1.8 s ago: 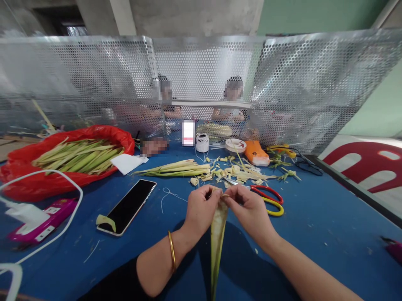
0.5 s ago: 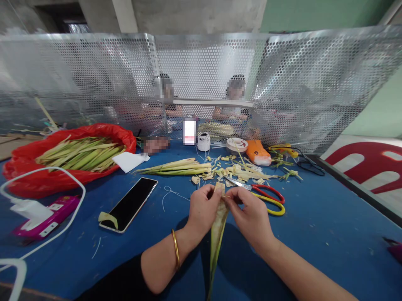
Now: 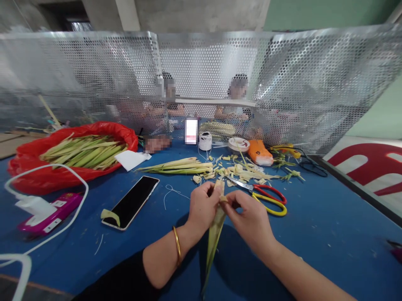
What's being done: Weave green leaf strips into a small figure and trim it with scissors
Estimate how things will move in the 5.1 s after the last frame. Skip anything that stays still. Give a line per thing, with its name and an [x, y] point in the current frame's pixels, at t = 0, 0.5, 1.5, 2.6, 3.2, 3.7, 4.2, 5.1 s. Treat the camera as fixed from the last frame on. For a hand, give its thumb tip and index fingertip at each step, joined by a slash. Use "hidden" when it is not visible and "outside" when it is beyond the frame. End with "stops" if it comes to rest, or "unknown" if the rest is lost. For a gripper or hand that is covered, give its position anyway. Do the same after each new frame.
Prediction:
pale green leaf: [215, 227] [217, 227] [225, 211] [219, 213] [224, 198] [225, 197] [222, 194] [216, 187]
right hand: [225, 200]/[227, 208] [223, 203]/[227, 212] [225, 197]/[230, 205] [221, 204]/[226, 210] [225, 196]/[227, 199] [226, 193]/[230, 197] [230, 192]/[231, 198] [261, 215]/[261, 218]

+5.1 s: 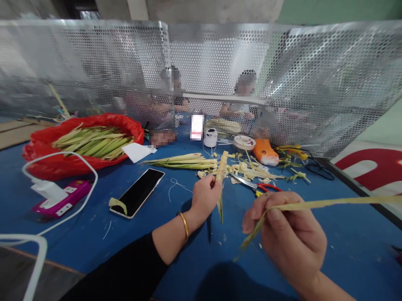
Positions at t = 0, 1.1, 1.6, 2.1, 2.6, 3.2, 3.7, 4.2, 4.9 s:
pale green leaf: [220, 182] [231, 229] [230, 231] [234, 232] [234, 234] [231, 234] [230, 230] [226, 228] [226, 224]
green leaf strip: [301, 206] [249, 220] stops
left hand: [219, 181]/[217, 189] [234, 184]/[233, 189] [233, 187]/[233, 196] [232, 188]/[234, 198] [233, 189]/[235, 198] [235, 187]/[232, 196] [231, 185]/[232, 193] [230, 185]/[230, 192] [229, 183]/[228, 193]
right hand: [270, 210]/[271, 213] [230, 191]/[237, 197] [234, 190]/[235, 191] [235, 191]/[236, 194] [235, 191]/[237, 195] [237, 191]/[236, 193] [232, 191]/[236, 195] [229, 195]/[232, 199] [227, 198]/[236, 201]

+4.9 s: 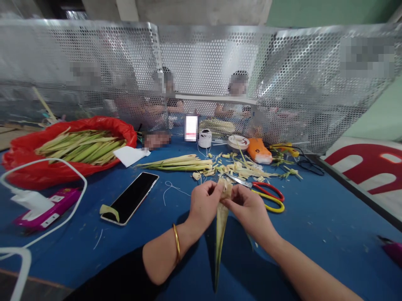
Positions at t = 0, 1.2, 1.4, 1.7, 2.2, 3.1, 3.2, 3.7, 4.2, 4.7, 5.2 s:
pale green leaf: [221, 226] [220, 226] [219, 228] [219, 227] [217, 228] [225, 197] [223, 195] [224, 192] [220, 190] [216, 185] [214, 186]
left hand: [223, 183]/[222, 194] [215, 181]/[215, 191] [216, 179]/[215, 191] [216, 179]/[215, 191] [213, 176]/[212, 189] [226, 192]/[224, 197] [224, 190]/[223, 197] [224, 186]/[223, 194] [221, 186]/[220, 194] [216, 183]/[216, 190] [217, 181]/[217, 189]
right hand: [222, 199]/[231, 202] [219, 208]/[224, 214] [218, 209]/[221, 213] [219, 206]/[224, 214] [219, 209]/[222, 213] [226, 196]/[228, 199] [223, 197]/[227, 199] [224, 194]/[231, 202] [227, 195]/[230, 202] [232, 198]/[236, 205] [234, 190]/[238, 195]

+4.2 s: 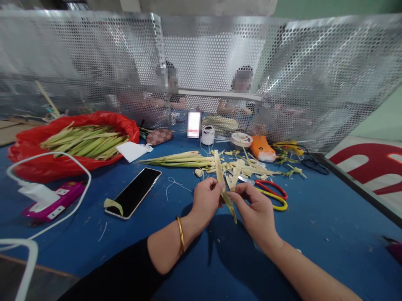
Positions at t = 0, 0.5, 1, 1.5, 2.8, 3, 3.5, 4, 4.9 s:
pale green leaf: [223, 186] [219, 182] [217, 182] [242, 211] [243, 232] [244, 233] [236, 232] [243, 233] [234, 230]
green leaf strip: hidden [242, 189] [244, 196] [251, 225] stops
left hand: [224, 183]/[223, 190] [219, 180]/[218, 187] [219, 178]/[219, 186] [247, 203]/[248, 212] [234, 187]/[235, 194] [233, 187]/[234, 194] [230, 184]/[232, 191] stops
right hand: [231, 192]/[233, 198] [236, 195]/[240, 201] [237, 187]/[241, 192] [246, 174]/[248, 180] [233, 186]/[236, 190] [232, 186]/[236, 191] [231, 187]/[235, 189] [231, 190]/[233, 193] [232, 189]/[234, 195]

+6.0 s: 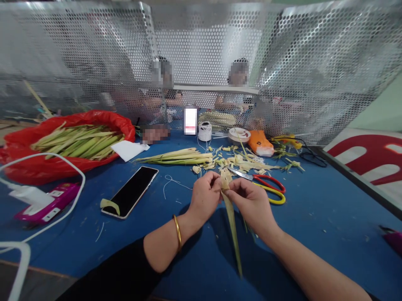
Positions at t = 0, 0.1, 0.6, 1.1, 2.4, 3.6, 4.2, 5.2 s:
pale green leaf: [231, 217] [229, 217] [222, 214] [230, 202] [222, 198] [224, 187] [218, 184] [221, 170]

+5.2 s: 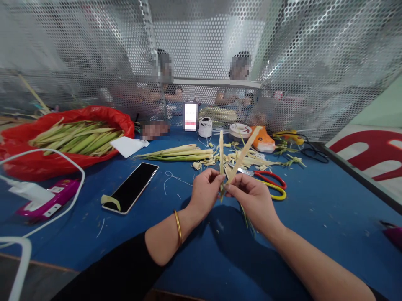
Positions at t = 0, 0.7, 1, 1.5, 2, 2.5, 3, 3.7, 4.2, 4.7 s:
pale green leaf: [222, 166] [221, 159] [218, 159] [218, 165] [224, 167] [206, 166] [206, 168] [206, 164] [208, 161] [196, 159]
green leaf strip: [244, 213] [244, 213] [244, 213] [244, 213] [244, 213] [244, 213] [240, 188] [228, 166] [228, 184] [231, 187]
green leaf strip: hidden hidden [250, 218] [250, 218] [250, 218] [250, 218] [245, 198] [232, 179] [236, 184] [231, 180]
narrow pale leaf strip: hidden [250, 167] [250, 167] [244, 163] [230, 165] [210, 166] [210, 169] [208, 157] [212, 153] [201, 156]
left hand: [225, 176]/[222, 181] [222, 173]/[220, 178] [220, 172]/[219, 177] [223, 173]/[220, 178] [233, 177]/[227, 180] [213, 171]/[215, 170] [215, 177]/[216, 174] [222, 172]/[215, 176] [226, 172]/[219, 177] [220, 164]/[215, 171]
right hand: [225, 185]/[230, 189] [232, 178]/[231, 182] [232, 179]/[230, 185] [229, 187]/[232, 191] [228, 189]/[230, 196] [234, 190]/[240, 193] [237, 188]/[239, 191] [226, 177]/[232, 186] [228, 180]/[230, 178] [221, 181]/[219, 191]

